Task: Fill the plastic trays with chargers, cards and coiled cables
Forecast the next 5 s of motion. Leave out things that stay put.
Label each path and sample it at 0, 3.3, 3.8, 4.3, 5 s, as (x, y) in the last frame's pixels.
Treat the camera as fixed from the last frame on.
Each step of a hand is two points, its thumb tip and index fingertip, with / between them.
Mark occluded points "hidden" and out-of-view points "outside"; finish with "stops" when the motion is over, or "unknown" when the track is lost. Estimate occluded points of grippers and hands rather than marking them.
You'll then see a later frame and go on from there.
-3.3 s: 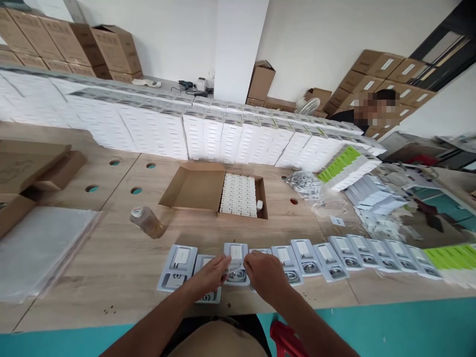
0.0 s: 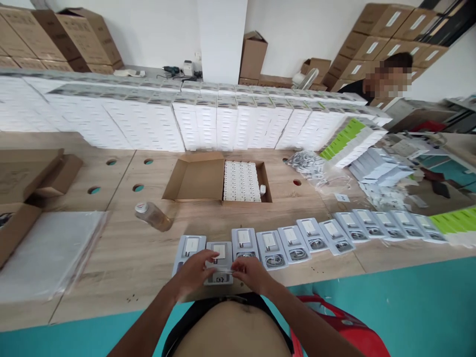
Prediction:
coiled white cable: hidden (350, 202) (294, 237) (230, 259) (209, 252)
right hand: (235, 274)/(232, 271) (345, 198)/(350, 202) (299, 232)/(296, 231) (239, 253)/(239, 259) (216, 250)/(217, 251)

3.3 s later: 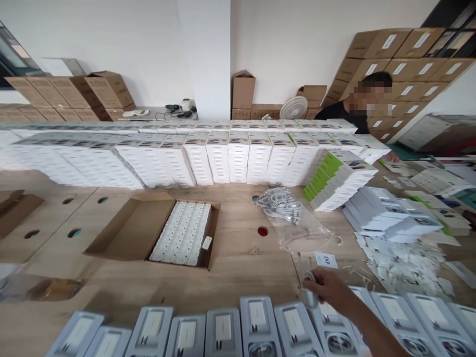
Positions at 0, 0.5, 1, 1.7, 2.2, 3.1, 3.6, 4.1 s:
coiled white cable: (309, 291) outside outside outside outside outside outside outside
right hand: (301, 281)/(309, 290) outside outside outside outside outside outside outside

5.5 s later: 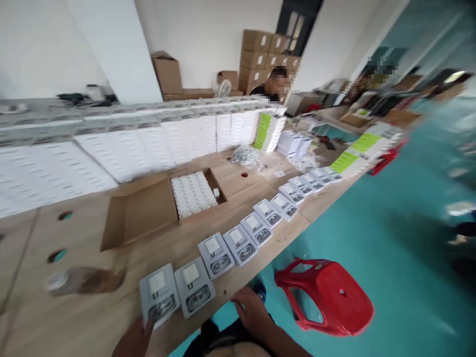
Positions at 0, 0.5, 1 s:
coiled white cable: hidden (154, 320) (197, 299)
plastic tray with charger: hidden (153, 304) (193, 286)
plastic tray with charger: (194, 287) (194, 287) (196, 297)
right hand: (237, 304)/(229, 303) (280, 290)/(274, 292) (207, 298)/(201, 290)

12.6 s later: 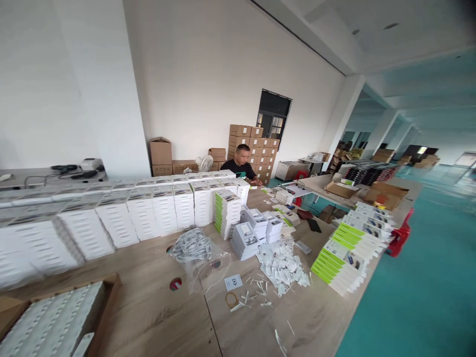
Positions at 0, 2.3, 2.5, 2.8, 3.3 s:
coiled white cable: hidden (296, 207) (285, 196) (270, 195) (268, 198)
plastic tray with charger: hidden (297, 201) (285, 190) (270, 191) (266, 194)

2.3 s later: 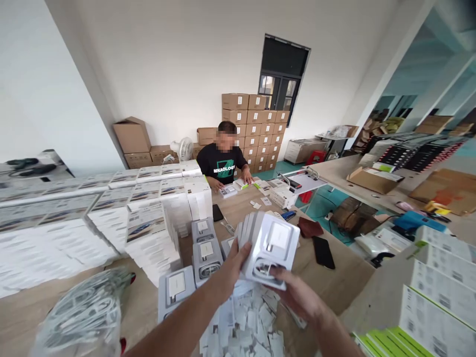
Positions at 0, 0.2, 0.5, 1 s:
coiled white cable: (266, 270) (257, 223) (247, 206) (247, 206)
plastic tray with charger: (272, 250) (260, 210) (246, 198) (244, 200)
right hand: (271, 268)/(261, 259) (260, 227)/(254, 223) (248, 205)/(244, 204) (247, 206)/(244, 206)

